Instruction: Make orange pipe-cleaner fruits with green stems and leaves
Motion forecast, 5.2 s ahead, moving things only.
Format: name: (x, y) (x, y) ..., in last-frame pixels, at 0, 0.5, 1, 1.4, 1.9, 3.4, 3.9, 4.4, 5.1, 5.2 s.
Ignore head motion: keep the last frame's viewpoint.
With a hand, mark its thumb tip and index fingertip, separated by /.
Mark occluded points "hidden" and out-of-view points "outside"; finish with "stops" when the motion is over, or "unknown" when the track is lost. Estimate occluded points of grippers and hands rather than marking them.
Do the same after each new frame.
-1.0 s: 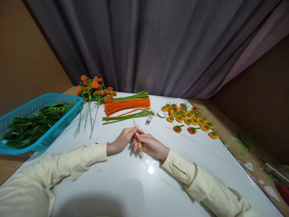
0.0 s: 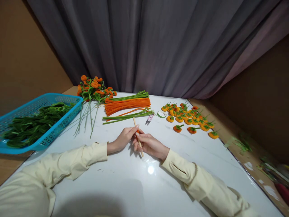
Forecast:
orange pipe-cleaner coil: (137, 134) (137, 135) (137, 135) (137, 135) (138, 134) (148, 122) (148, 126) stops
wooden stick: (138, 138) (138, 138) (138, 138) (138, 138) (138, 138) (149, 124) (148, 127) (149, 129) stops
left hand: (140, 126)/(145, 134) (140, 126)/(145, 134) (140, 126)/(145, 134) (140, 126)/(145, 134) (141, 125)/(145, 134) (150, 113)/(157, 125) (150, 114)/(157, 127) (151, 118)/(157, 131) (152, 118)/(155, 133) (153, 118)/(155, 134)

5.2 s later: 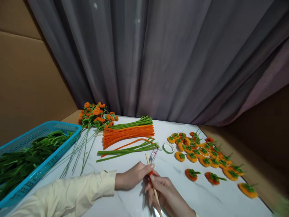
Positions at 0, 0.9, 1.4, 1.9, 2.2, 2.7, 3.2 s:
orange pipe-cleaner coil: (151, 175) (151, 178) (151, 180) (151, 180) (150, 177) (149, 175) (147, 168)
wooden stick: (153, 182) (154, 187) (151, 183) (151, 183) (152, 181) (151, 181) (149, 174)
left hand: (155, 163)/(159, 187) (156, 167)/(156, 192) (155, 167)/(154, 192) (154, 167)/(157, 189) (154, 163)/(156, 187) (151, 161)/(157, 178) (149, 154)/(157, 169)

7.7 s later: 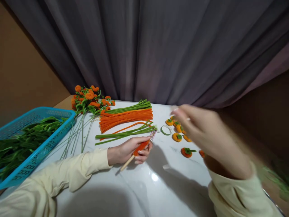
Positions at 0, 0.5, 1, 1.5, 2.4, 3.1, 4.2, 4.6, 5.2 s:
orange pipe-cleaner coil: (141, 148) (147, 143) (147, 150) (148, 159) (149, 162) hidden (153, 161) (149, 161) (138, 168)
wooden stick: (135, 154) (143, 144) (147, 150) (148, 159) (149, 162) hidden hidden hidden hidden
left hand: (150, 137)/(148, 149) (149, 151)/(144, 153) (138, 146)/(140, 146) (138, 160)/(141, 156) (138, 160)/(150, 155) (146, 163)/(158, 154) (143, 160)/(157, 153) (144, 165)/(159, 157) (156, 166)/(150, 174)

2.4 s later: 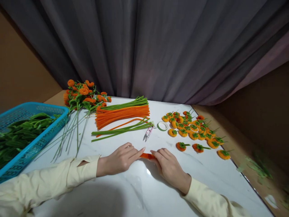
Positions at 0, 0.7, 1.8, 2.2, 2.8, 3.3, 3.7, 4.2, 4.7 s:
orange pipe-cleaner coil: (147, 156) hidden (150, 156) (146, 155) (136, 163) (135, 164) (133, 163) (134, 166) (135, 161)
wooden stick: (147, 156) hidden hidden hidden hidden (135, 164) (136, 163) (161, 171) hidden
left hand: (136, 155)/(147, 149) (143, 157)/(156, 149) (141, 154)/(154, 147) (142, 159)/(157, 151) (153, 159)/(148, 168) (152, 161)/(143, 169) (150, 162)/(139, 166) (146, 165)/(135, 168) (145, 158)/(139, 169)
right hand: (155, 157)/(149, 152) (155, 158)/(150, 160) (152, 155)/(153, 157) (153, 157)/(152, 161) (148, 163)/(152, 162) (148, 165)/(154, 166) (149, 166)/(155, 167) (178, 178)/(182, 185) unknown

